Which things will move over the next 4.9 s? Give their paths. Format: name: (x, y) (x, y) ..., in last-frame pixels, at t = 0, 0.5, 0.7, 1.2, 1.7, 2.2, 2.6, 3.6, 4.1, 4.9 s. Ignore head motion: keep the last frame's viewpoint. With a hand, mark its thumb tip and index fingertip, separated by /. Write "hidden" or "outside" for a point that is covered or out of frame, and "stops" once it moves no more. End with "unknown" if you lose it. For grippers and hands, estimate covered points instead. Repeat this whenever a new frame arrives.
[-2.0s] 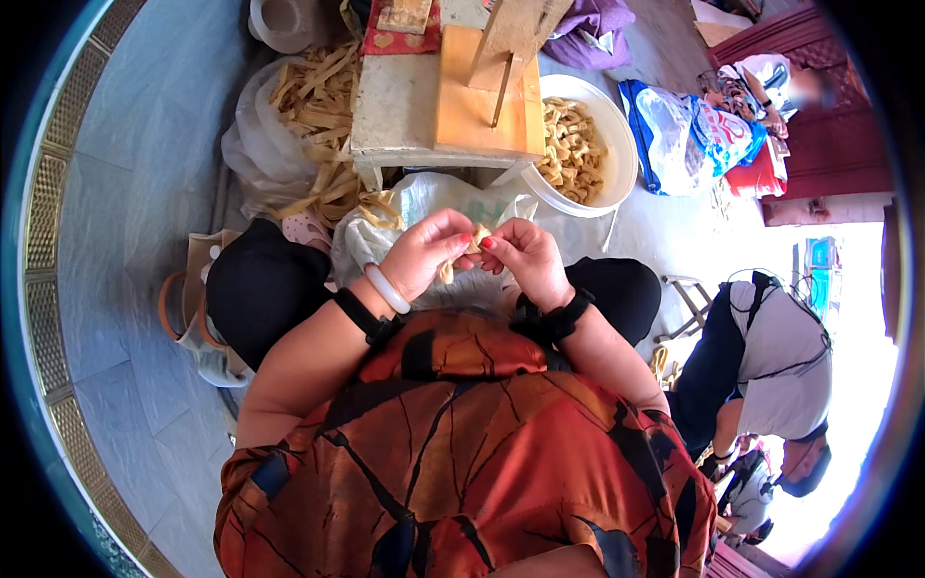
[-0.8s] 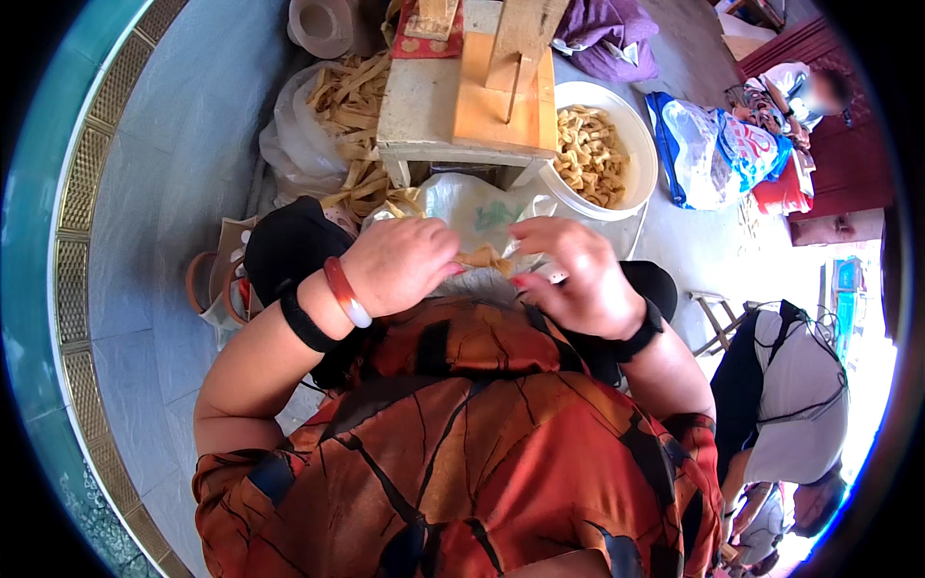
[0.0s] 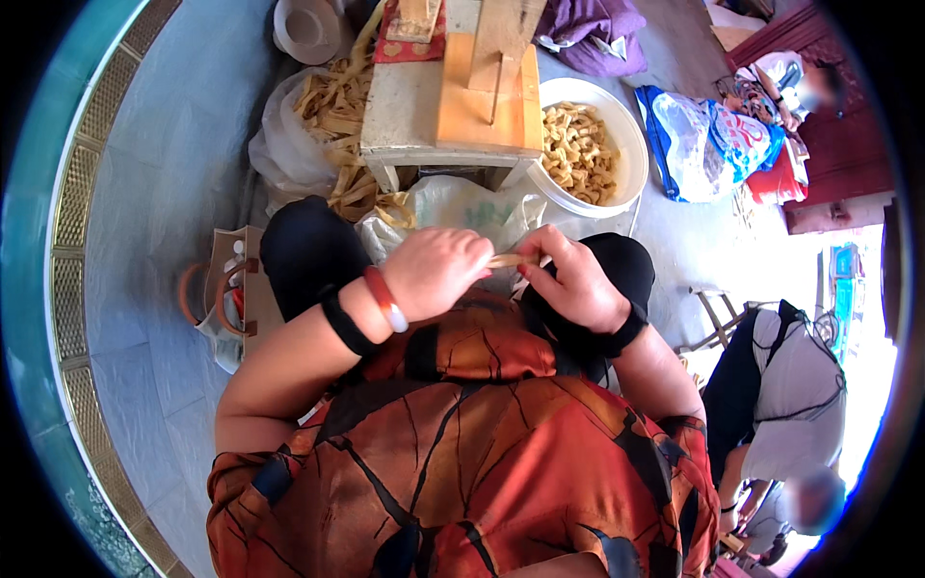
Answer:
short tan tofu skin strip: (504, 260) (503, 201) (502, 178) (498, 122) (505, 149) (501, 241) (542, 282) (460, 293) (476, 257) hidden
left hand: (485, 270)/(473, 259) (511, 345)/(476, 319) (500, 368)/(473, 343) (478, 122)/(478, 110) (467, 152)/(460, 138) (489, 252)/(494, 235) (558, 306)/(537, 274) (491, 264)/(499, 263) (469, 236)/(472, 242) (524, 389)/(522, 394)
right hand: (528, 266)/(526, 244) (523, 336)/(524, 331) (520, 362)/(511, 358) (525, 131)/(528, 121) (555, 154)/(551, 126) (500, 244)/(510, 237) (571, 274)/(565, 310) (562, 245)/(557, 244) (474, 270)/(482, 248) (534, 409)/(549, 385)

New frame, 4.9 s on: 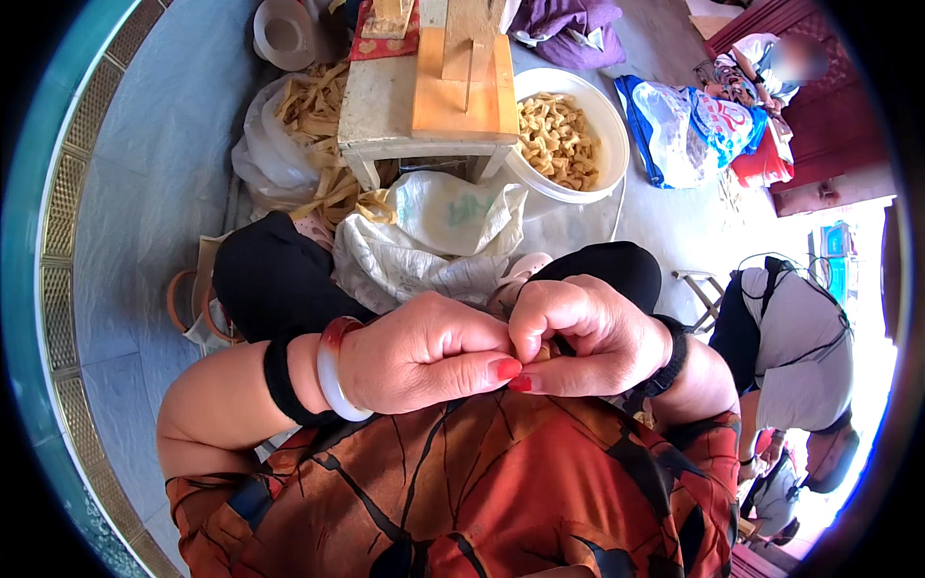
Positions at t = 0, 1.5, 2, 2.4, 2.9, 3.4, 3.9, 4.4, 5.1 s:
long tan tofu skin strip: hidden (419, 248) (422, 285) (478, 241) (458, 207) (471, 250) (465, 227) (450, 203) (437, 230)
left hand: (508, 369)/(508, 377) (388, 195)/(432, 179) (452, 260)/(458, 243) (476, 248)/(473, 239) (456, 197)/(483, 192) (465, 247)/(476, 236) (460, 227)/(458, 210) (445, 211)/(452, 209) (433, 193)/(432, 191)
right hand: (522, 392)/(535, 365) (445, 219)/(426, 220) (461, 244)/(429, 219) (489, 245)/(482, 233) (505, 258)/(486, 250) (479, 233)/(481, 227) (472, 233)/(466, 206) (458, 222)/(467, 224) (438, 244)/(444, 220)

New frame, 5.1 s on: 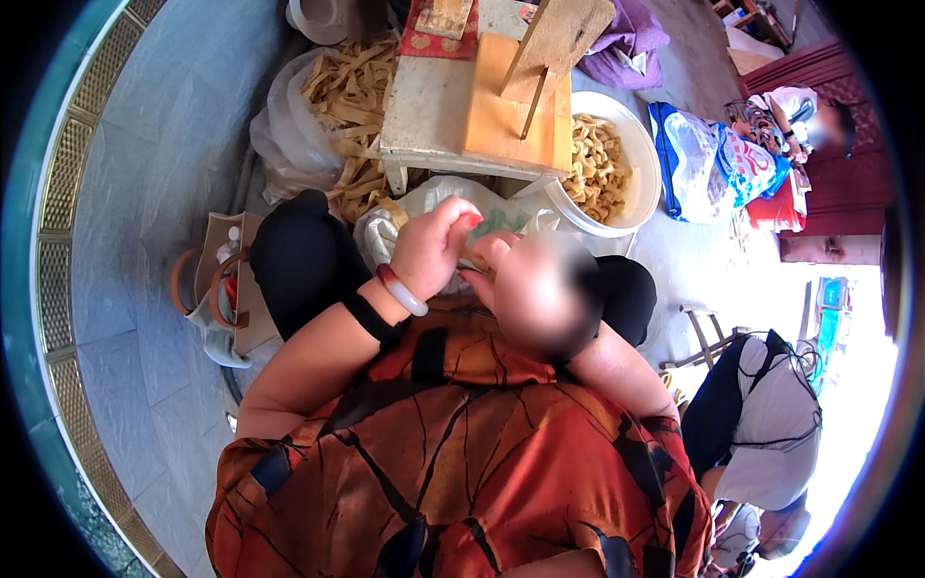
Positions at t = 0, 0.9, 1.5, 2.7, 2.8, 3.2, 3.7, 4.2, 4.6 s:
long tan tofu skin strip: (476, 262) (518, 127) (493, 209) (507, 243) (503, 239) (489, 243) (493, 235) (504, 126) (509, 245)
left hand: (474, 218)/(472, 216) (492, 114)/(481, 118) (455, 219)/(460, 238) (498, 255)/(506, 243) (495, 251)/(502, 239) (471, 204)/(470, 208) (483, 213)/(477, 219) (493, 119)/(477, 126) (496, 239)/(492, 252)
right hand: (477, 278)/(488, 258) (556, 144)/(559, 132) (558, 224)/(557, 209) (513, 257)/(516, 249) (508, 261)/(512, 254) (514, 258)/(510, 272) (523, 252)/(529, 243) (577, 143)/(578, 135) (542, 246)/(537, 227)

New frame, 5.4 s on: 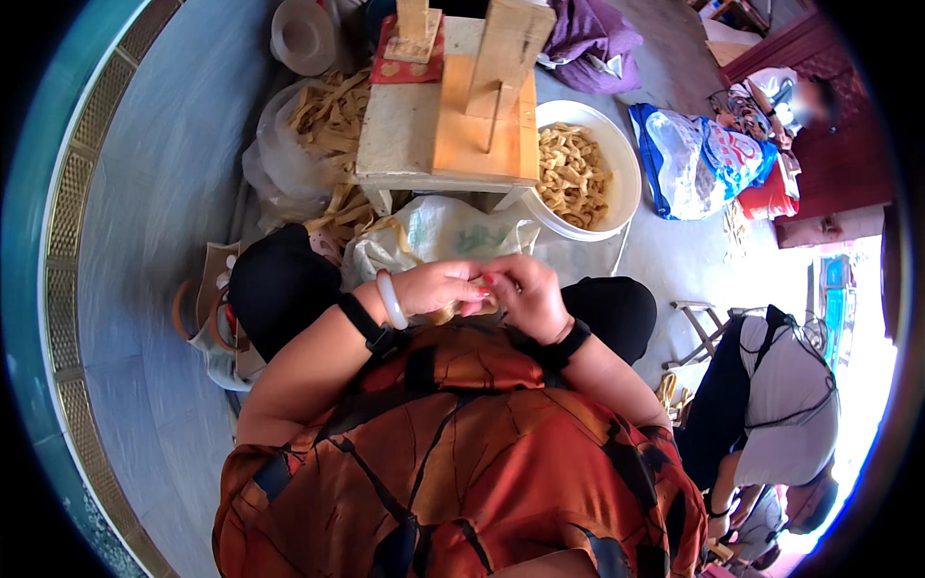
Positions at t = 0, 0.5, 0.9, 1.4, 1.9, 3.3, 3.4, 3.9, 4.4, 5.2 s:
long tan tofu skin strip: (480, 301) (491, 269) (474, 273) (466, 268) (460, 274) (460, 232) (472, 245) (482, 278) (470, 274) (459, 278)
left hand: (482, 294)/(489, 294) (477, 265)/(485, 250) (474, 264)/(481, 254) (462, 238)/(468, 239) (459, 241)/(469, 234) (450, 243)/(473, 221) (454, 253)/(486, 223) (479, 284)/(486, 260) (468, 270)/(470, 263) (459, 238)/(459, 241)
right hand: (490, 278)/(492, 270) (494, 252)/(491, 247) (488, 278)/(497, 262) (482, 278)/(492, 282) (481, 295)/(491, 284) (489, 300)/(473, 282) (482, 304)/(472, 285) (490, 259)/(484, 261) (489, 271)/(490, 256) (477, 283)/(481, 273)

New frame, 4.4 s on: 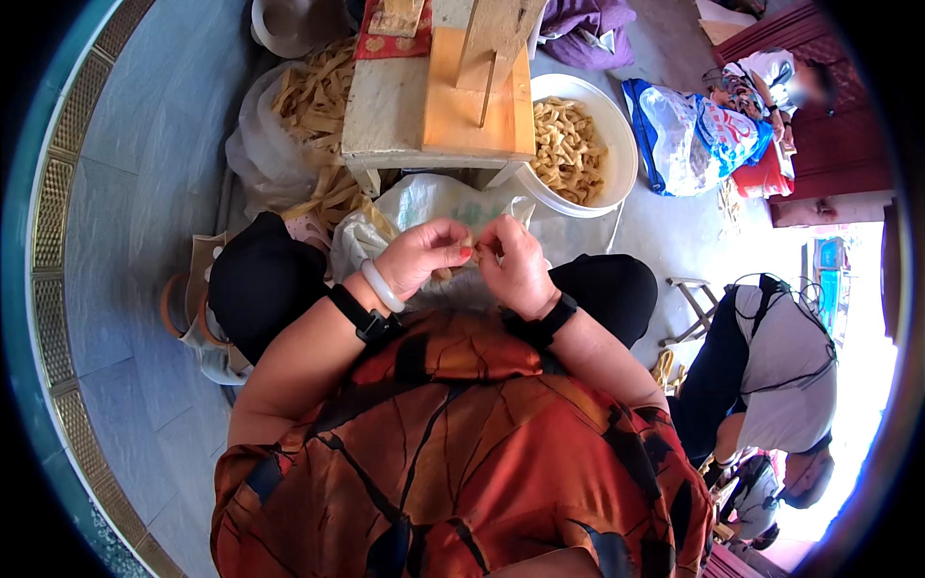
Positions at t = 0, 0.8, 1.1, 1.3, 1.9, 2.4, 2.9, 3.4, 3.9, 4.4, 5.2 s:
long tan tofu skin strip: (465, 254) (455, 259) (454, 243) (460, 200) (444, 179) (498, 282) (487, 284) (469, 283) (465, 258) (468, 248) (488, 305)
left hand: (464, 250)/(465, 243) (453, 218)/(453, 220) (446, 218)/(440, 224) (448, 186)/(441, 201) (467, 211)/(459, 192) (490, 291)/(491, 272) (484, 284)/(484, 268) (458, 286)/(459, 277) (463, 265)/(464, 264) (451, 261)/(445, 265) (493, 311)/(502, 298)
right hand: (485, 251)/(486, 235) (474, 264)/(478, 253) (484, 254)/(489, 246) (506, 201)/(504, 191) (534, 193)/(529, 171) (503, 280)/(505, 272) (524, 277)/(517, 283) (572, 224)/(570, 221) (473, 264)/(471, 250) (515, 245)/(506, 235) (501, 302)/(497, 297)

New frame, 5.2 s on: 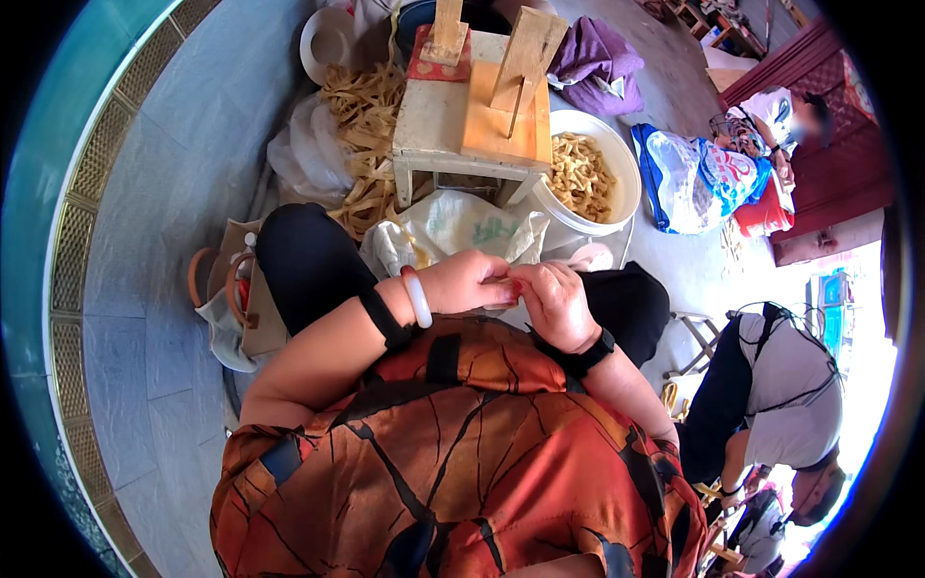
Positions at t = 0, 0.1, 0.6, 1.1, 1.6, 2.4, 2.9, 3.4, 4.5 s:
long tan tofu skin strip: (509, 286) (505, 293) (521, 252) (494, 224) (504, 228) (499, 224) (485, 232) (491, 228) (423, 180)
left hand: (513, 293)/(521, 284) (516, 288)/(520, 280) (512, 247)/(524, 229) (494, 221)/(500, 217) (504, 236)/(507, 224) (488, 219)/(500, 219) (471, 193)/(470, 200) (476, 213)/(469, 223) (418, 18)/(410, 28)
right hand: (520, 283)/(518, 276) (520, 276)/(518, 267) (525, 225)/(517, 223) (506, 232)/(512, 225) (506, 232)/(511, 242) (507, 231)/(512, 241) (513, 255)/(517, 270) (518, 235)/(521, 228) (439, 246)/(437, 243)

